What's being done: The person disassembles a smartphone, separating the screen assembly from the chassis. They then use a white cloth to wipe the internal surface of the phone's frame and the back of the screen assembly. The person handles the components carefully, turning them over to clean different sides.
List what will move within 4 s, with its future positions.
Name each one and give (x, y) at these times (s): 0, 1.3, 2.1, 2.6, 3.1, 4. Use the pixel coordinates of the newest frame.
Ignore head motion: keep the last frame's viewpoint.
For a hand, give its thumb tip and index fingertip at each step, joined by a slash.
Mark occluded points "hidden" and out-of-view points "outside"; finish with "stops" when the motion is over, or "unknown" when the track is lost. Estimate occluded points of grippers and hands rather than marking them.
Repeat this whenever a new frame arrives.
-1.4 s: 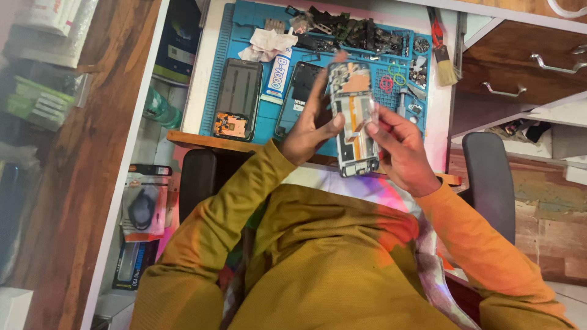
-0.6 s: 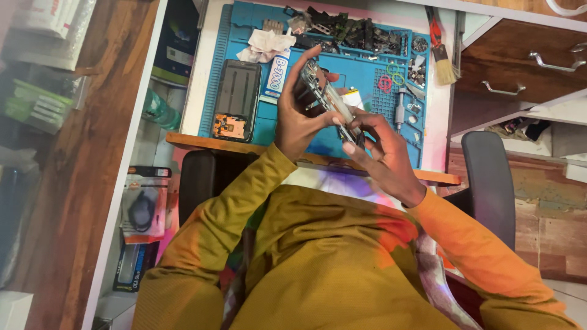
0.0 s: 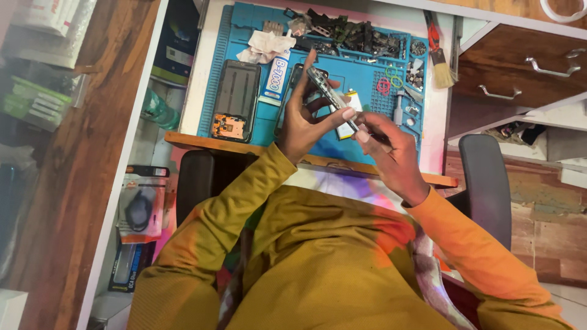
left hand: (349, 115)/(312, 51) (341, 128)/(310, 62) (341, 125)/(309, 65) (341, 127)/(309, 67) (339, 130)/(305, 76) (334, 123)/(301, 63)
right hand: (359, 136)/(356, 119) (360, 131)/(356, 116) (364, 127)/(358, 116) (363, 127)/(358, 117) (363, 129)/(356, 116) (345, 145)/(358, 122)

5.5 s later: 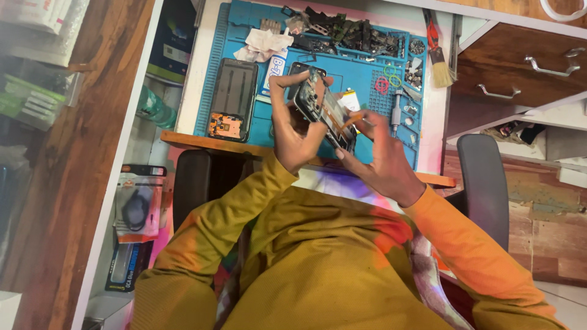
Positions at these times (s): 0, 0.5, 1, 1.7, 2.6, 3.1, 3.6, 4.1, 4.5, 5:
smartphone chassis frame: (326, 110) (341, 120) (343, 120) (350, 116) (359, 113) (356, 114) (357, 121) (352, 127) (356, 124) (350, 129)
phone screen assembly with orange flex cable: (312, 112) (331, 120) (335, 120) (344, 114) (354, 113) (353, 114) (349, 118) (346, 124) (348, 122) (343, 126)
left hand: (327, 109)/(307, 77) (340, 147)/(328, 99) (347, 147)/(332, 100) (350, 151)/(336, 74) (352, 147)/(343, 72) (350, 151)/(343, 70) (355, 135)/(332, 70) (352, 139)/(345, 87) (351, 143)/(344, 97) (351, 139)/(337, 90)
right hand: (339, 152)/(357, 110) (343, 162)/(358, 100) (348, 162)/(358, 102) (350, 149)/(359, 102) (361, 137)/(366, 97) (359, 140)/(365, 99) (359, 148)/(366, 98) (358, 156)/(363, 99) (360, 155)/(367, 98) (355, 159)/(363, 98)

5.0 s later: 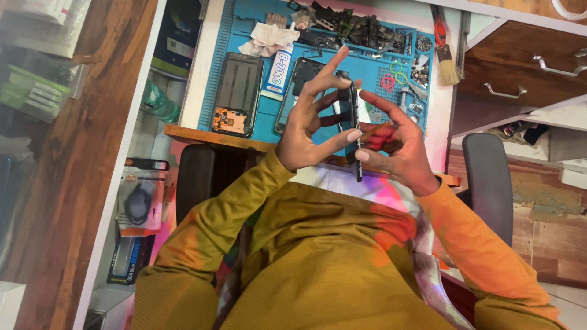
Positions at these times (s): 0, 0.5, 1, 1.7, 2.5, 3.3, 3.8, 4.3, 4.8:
smartphone chassis frame: (355, 126) (334, 116) (356, 115) (355, 124) (367, 141) (371, 149) (366, 116) (341, 99) (338, 97)
phone screen assembly with orange flex cable: (348, 123) (330, 115) (350, 116) (344, 128) (357, 144) (369, 152) (364, 120) (339, 106) (331, 105)
thin dark pry tool: hidden hidden hidden (389, 109) (383, 136) (381, 130) (407, 90) hidden hidden
left hand: (357, 136)/(344, 86) (341, 122)/(321, 94) (362, 147)/(364, 136) (362, 160)/(371, 154) (374, 173)/(378, 108) (377, 181)/(379, 114) (358, 135)/(329, 73) (331, 112)/(307, 58) (344, 111)/(306, 70)
right hand: (359, 156)/(368, 95) (390, 111)/(397, 78) (382, 122)/(381, 110) (403, 113)/(402, 103) (384, 141)/(399, 134) (388, 141)/(388, 125) (418, 109)/(417, 101) (406, 135)/(403, 131) (382, 132)/(384, 119)

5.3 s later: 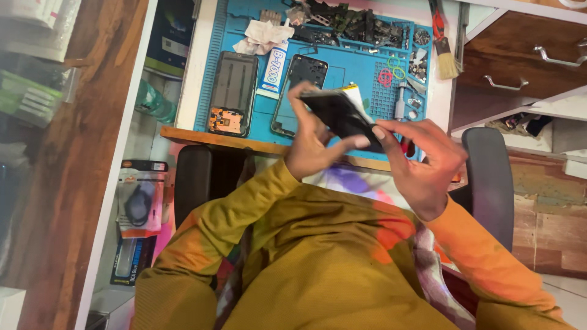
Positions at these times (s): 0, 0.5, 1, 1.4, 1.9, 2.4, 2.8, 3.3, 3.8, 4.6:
smartphone chassis frame: (345, 115) (343, 128) (353, 142) (363, 148) (316, 108) (311, 106) (331, 117) (364, 115) (375, 117) (328, 103)
phone screen assembly with orange flex cable: (340, 120) (338, 136) (348, 148) (358, 155) (311, 116) (307, 114) (325, 126) (363, 125) (369, 123) (318, 107)
thin dark pry tool: hidden hidden hidden hidden (390, 129) (359, 139) (370, 148) hidden hidden (353, 141)
left hand: (361, 140)/(317, 83) (369, 156)/(319, 104) (379, 176)/(323, 94) (382, 185)/(351, 109) (328, 121)/(286, 74) (298, 98)/(322, 82) (313, 111)/(327, 87) (332, 117)/(325, 89) (379, 156)/(347, 85) (341, 118)/(308, 75)
right hand: (378, 130)/(384, 120) (365, 143)/(371, 133) (375, 148)/(385, 141) (381, 151)/(392, 147) (407, 129)/(405, 118) (366, 148)/(365, 137) (362, 152)/(371, 143) (397, 127)/(403, 118) (401, 128)/(409, 116) (364, 149)/(363, 139)

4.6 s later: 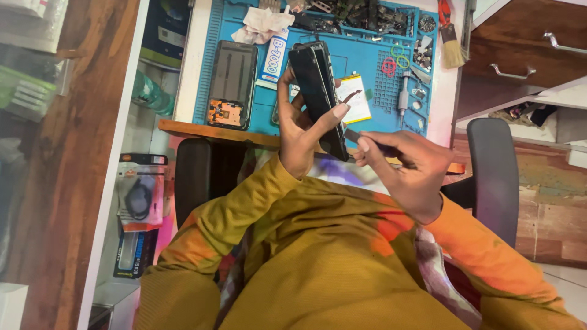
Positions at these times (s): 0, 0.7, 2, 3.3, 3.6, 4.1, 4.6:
smartphone chassis frame: (327, 96) (326, 93) (328, 92) (340, 88) (363, 89) (340, 84) (345, 122)
phone screen assembly with orange flex cable: (316, 101) (318, 105) (313, 103) (344, 92) (376, 99) (402, 121) (397, 140)
left hand: (341, 111)/(306, 68) (349, 119)/(297, 68) (342, 114)/(306, 67) (315, 99)/(319, 77) (349, 121)/(364, 98) (353, 127)/(324, 84) (340, 164)/(347, 93)
right hand: (364, 143)/(363, 133) (354, 150)/(361, 141) (350, 149)/(354, 141) (339, 139)/(369, 93) (343, 137)/(374, 92) (352, 148)/(380, 95) (357, 165)/(373, 100)

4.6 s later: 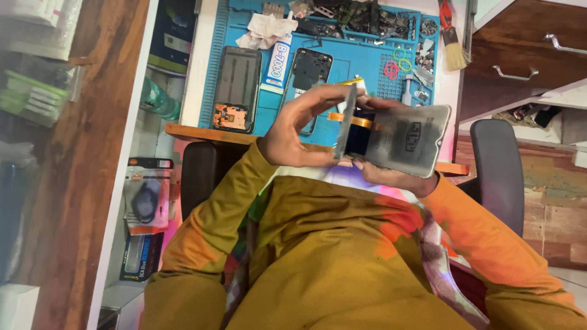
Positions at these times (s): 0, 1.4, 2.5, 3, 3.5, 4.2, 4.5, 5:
smartphone chassis frame: (346, 122) (298, 114) (293, 123) (249, 97) (278, 93) (307, 100) stops
phone screen assembly with orange flex cable: (398, 139) (418, 113) (420, 119) (429, 108) (396, 124) (374, 157) (372, 158) (376, 144)
left hand: (341, 163)/(348, 93) (343, 117)/(317, 90) (338, 112)/(315, 90) (297, 85)/(271, 56) (311, 101)/(306, 62) (318, 98)/(351, 85) (314, 91)/(352, 86) (307, 85)/(346, 82)
right hand: (358, 165)/(373, 100) (403, 105)/(399, 81) (406, 109)/(408, 80) (408, 104)/(419, 73) (377, 124)/(377, 107) (357, 161)/(354, 133) (356, 161)/(353, 126) (362, 145)/(363, 114)

